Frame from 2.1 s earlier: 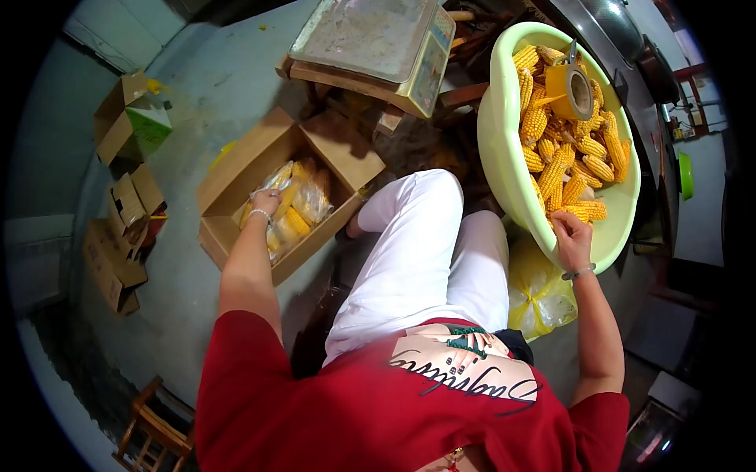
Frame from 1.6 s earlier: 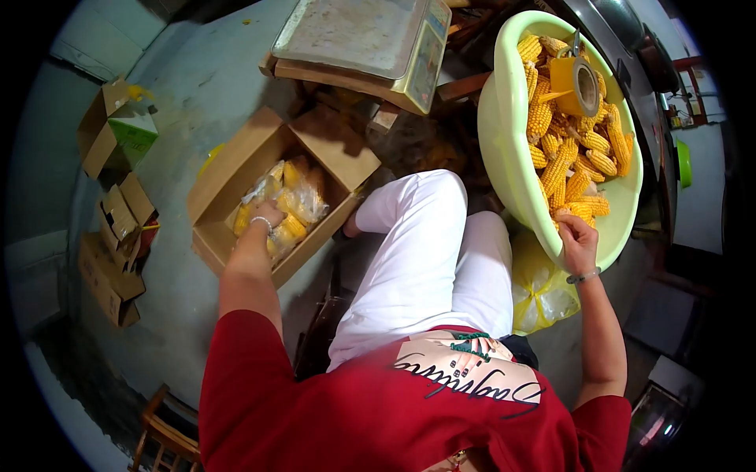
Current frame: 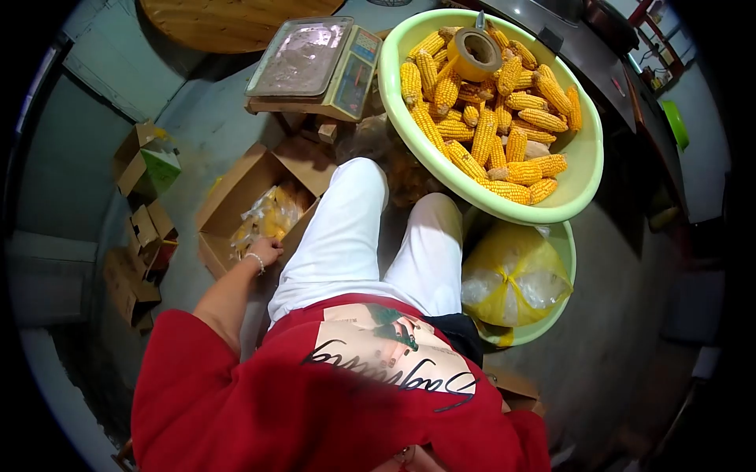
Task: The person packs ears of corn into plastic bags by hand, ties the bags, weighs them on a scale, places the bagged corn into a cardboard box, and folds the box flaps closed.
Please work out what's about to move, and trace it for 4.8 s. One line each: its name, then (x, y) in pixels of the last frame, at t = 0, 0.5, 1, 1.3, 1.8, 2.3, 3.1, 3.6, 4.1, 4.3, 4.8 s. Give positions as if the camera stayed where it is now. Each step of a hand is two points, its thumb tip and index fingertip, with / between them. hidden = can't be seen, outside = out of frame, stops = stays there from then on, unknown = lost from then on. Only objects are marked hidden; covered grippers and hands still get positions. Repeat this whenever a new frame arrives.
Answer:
brown cardboard box with yellow tape: (514, 389) (531, 398) (631, 357) (691, 264) (659, 36) outside (126, 234) (162, 300) (167, 305) (158, 302) (143, 226)
left hand: (281, 252)/(279, 249) (285, 252)/(283, 249) (288, 253)/(288, 249) (288, 270)/(288, 269) (276, 271)/(276, 267) (133, 153)/(168, 109) (146, 240)/(153, 231) (167, 300)/(170, 292) (162, 298)/(164, 291) (158, 290)/(159, 284) (153, 229)/(159, 227)
right hand: (467, 384)/(466, 387) (510, 413)/(510, 415) (623, 376)/(616, 379) (680, 312)/(685, 318) unknown

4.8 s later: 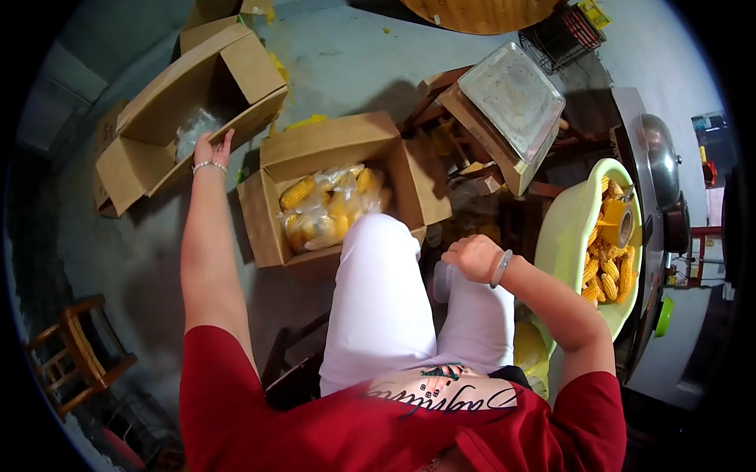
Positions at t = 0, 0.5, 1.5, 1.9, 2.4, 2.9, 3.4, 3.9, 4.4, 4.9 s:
brown cardboard box with yellow tape: (193, 116) (238, 91) (254, 100) stops
left hand: (208, 131)/(216, 131) (263, 101)/(266, 103) (252, 227)/(240, 226) (283, 243)/(267, 240) (288, 255)/(282, 257) (265, 259)/(270, 261) (289, 262)/(280, 252) (324, 242)/(321, 236) (324, 248)/(323, 239) (343, 243)/(341, 225)
right hand: (462, 265)/(456, 262) (462, 270)/(456, 267) (455, 238)/(451, 236) (425, 223)/(436, 217) (409, 216)/(418, 208) (431, 204)/(446, 204) (425, 199)/(427, 188) (405, 220)/(399, 205) (404, 234)/(395, 212) (409, 230)/(404, 225)

